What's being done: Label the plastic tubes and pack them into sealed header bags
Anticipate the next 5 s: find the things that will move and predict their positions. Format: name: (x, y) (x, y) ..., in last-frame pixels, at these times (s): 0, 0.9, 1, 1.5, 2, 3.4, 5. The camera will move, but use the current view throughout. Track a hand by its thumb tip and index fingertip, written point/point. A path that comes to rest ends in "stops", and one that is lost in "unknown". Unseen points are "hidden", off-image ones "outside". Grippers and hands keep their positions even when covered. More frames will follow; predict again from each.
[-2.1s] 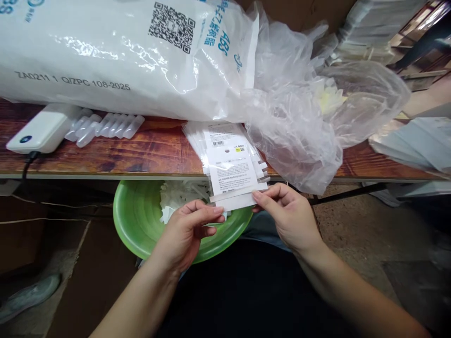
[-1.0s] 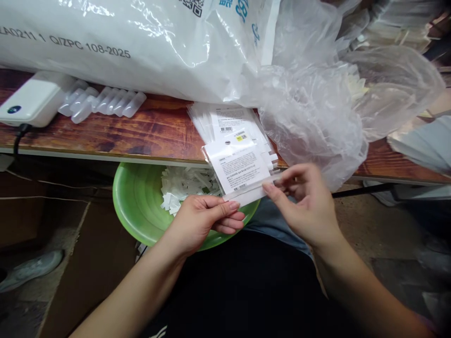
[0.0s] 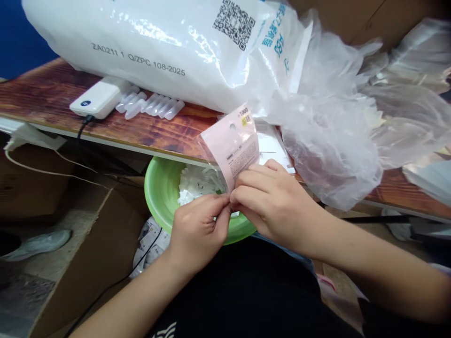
clear header bag with printed card: (233, 150) (228, 142) (226, 144) (159, 125) (155, 132) (197, 159) (224, 203)
left hand: (230, 204)/(238, 206) (221, 201)/(230, 197) (220, 200)/(230, 197) (181, 177)/(180, 176) (172, 184)/(167, 181) (210, 190)/(209, 191) (217, 169)/(231, 172)
right hand: (236, 199)/(239, 207) (231, 193)/(229, 202) (230, 194)/(228, 202) (288, 208)/(294, 215) (256, 189)/(257, 167) (234, 175)/(228, 153) (248, 176)/(238, 168)

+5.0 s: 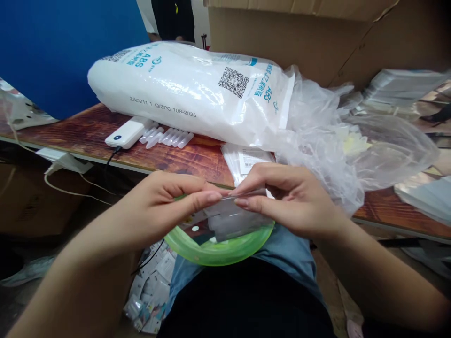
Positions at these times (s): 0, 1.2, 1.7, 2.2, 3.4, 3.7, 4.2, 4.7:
clear header bag with printed card: (225, 218) (190, 260) hidden hidden hidden hidden hidden hidden
clear header bag with printed card: (255, 161) (255, 161) (254, 169) (253, 165) (200, 163) (199, 162) (198, 159) (201, 156)
bunch of translucent plastic tubes: (184, 140) (184, 140) (184, 140) (184, 140) (176, 141) (174, 138) (219, 161) hidden
left hand: (221, 193)/(231, 194) (206, 247)/(187, 261) unknown
right hand: (242, 197)/(235, 192) (192, 240)/(204, 241) (259, 176)/(256, 165) (266, 170)/(263, 170) (184, 143)/(177, 144) (181, 143)/(171, 139) (222, 156)/(220, 149) (214, 181)/(215, 181)

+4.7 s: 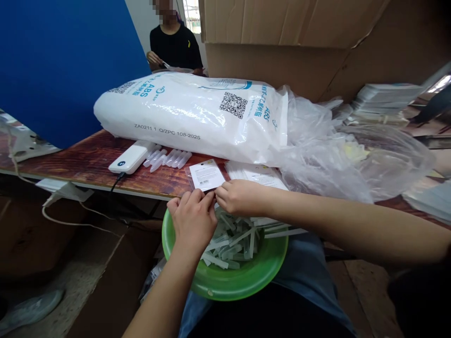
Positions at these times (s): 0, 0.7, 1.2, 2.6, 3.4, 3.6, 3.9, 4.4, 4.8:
left hand: (210, 201)/(214, 198) (212, 203)/(218, 191) (212, 204)/(215, 191) (215, 202)/(213, 202) (215, 212)/(216, 204) (211, 213)/(214, 205) (206, 212)/(213, 211) (209, 209)/(217, 202) (208, 208)/(217, 202)
right hand: (222, 203)/(222, 202) (358, 129)/(362, 128) (342, 142)/(348, 137) (219, 191)/(226, 182) (218, 204)/(216, 202) (220, 206)/(211, 200) (214, 203)/(219, 202) (220, 195)/(203, 182) (211, 194)/(197, 174)

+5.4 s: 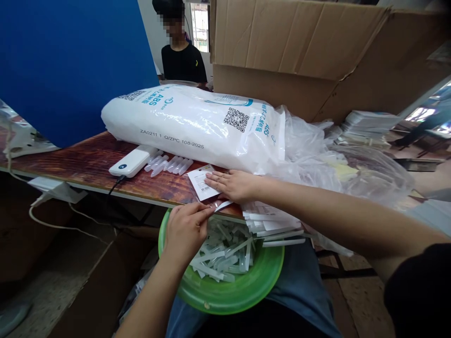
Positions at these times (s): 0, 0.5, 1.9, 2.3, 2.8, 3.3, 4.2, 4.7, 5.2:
clear header bag with printed card: (206, 186) (208, 186) outside outside outside outside (249, 234) (228, 222) (223, 242)
bunch of translucent plastic tubes: hidden hidden outside outside outside outside (247, 238) hidden hidden
white adhesive liner strip: (223, 206) (220, 209) (252, 281) (285, 266) (289, 261) (295, 274) (261, 203) (230, 240) (224, 278)
left hand: (207, 214)/(218, 209) (206, 214)/(217, 210) (216, 249)/(196, 204) (258, 246)/(238, 208) (267, 241)/(247, 207) (274, 248)/(251, 211) (251, 188)/(231, 158) (209, 225)/(209, 221) (200, 267)/(197, 264)
right hand: (218, 197)/(206, 181) (206, 201)/(192, 187) (246, 337)/(227, 296) (278, 322)/(243, 301) (285, 316)/(265, 299) (285, 330)/(260, 307) (271, 213)/(265, 208) (247, 219)/(244, 212) (247, 257)/(238, 249)

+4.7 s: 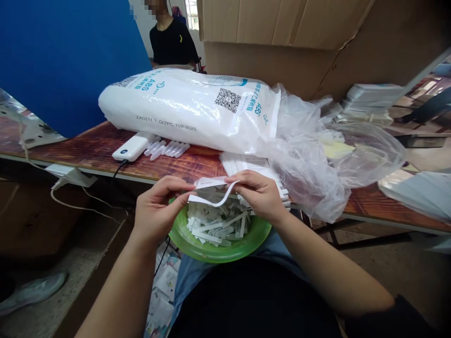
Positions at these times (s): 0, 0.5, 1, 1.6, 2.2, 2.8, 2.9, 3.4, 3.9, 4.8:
clear header bag with printed card: (212, 189) (209, 207) (214, 221) (220, 212) (215, 210) (202, 201) (202, 199) (209, 190) (212, 186) (202, 172)
white adhesive liner strip: (214, 203) (209, 232) (216, 251) (224, 228) (219, 227) (213, 219) (212, 218) (218, 206) (220, 200) (202, 206)
left hand: (195, 191)/(195, 188) (189, 225)/(187, 223) (195, 244)/(193, 247) (210, 245)/(204, 247) (208, 243)/(199, 238) (207, 240)/(215, 250) (207, 239)/(215, 249) (214, 223)/(216, 231) (214, 214)/(215, 221) (210, 203)/(213, 207)
right hand: (230, 187)/(226, 181) (231, 218)/(221, 210) (235, 235)/(233, 230) (238, 224)/(244, 226) (233, 223)/(243, 230) (227, 214)/(238, 218) (227, 211)/(238, 215) (233, 195)/(242, 198) (232, 189)/(242, 194) (205, 203)/(206, 206)

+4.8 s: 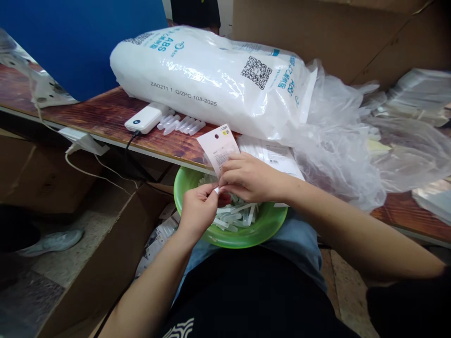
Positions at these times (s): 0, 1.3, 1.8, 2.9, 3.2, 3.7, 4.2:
clear header bag with printed card: (221, 153) (216, 148) (196, 139) (220, 150) (220, 148) (222, 162) (222, 166)
left hand: (226, 187)/(228, 193) (223, 184)/(221, 186) (219, 179)/(212, 181) (231, 197)/(233, 202) (232, 197)/(233, 200) stops
right hand: (222, 187)/(221, 190) (279, 172)/(279, 172) (378, 130)/(391, 128) (267, 177)/(276, 173) (264, 168)/(273, 169) (252, 167)/(262, 172) (248, 182)/(253, 169)

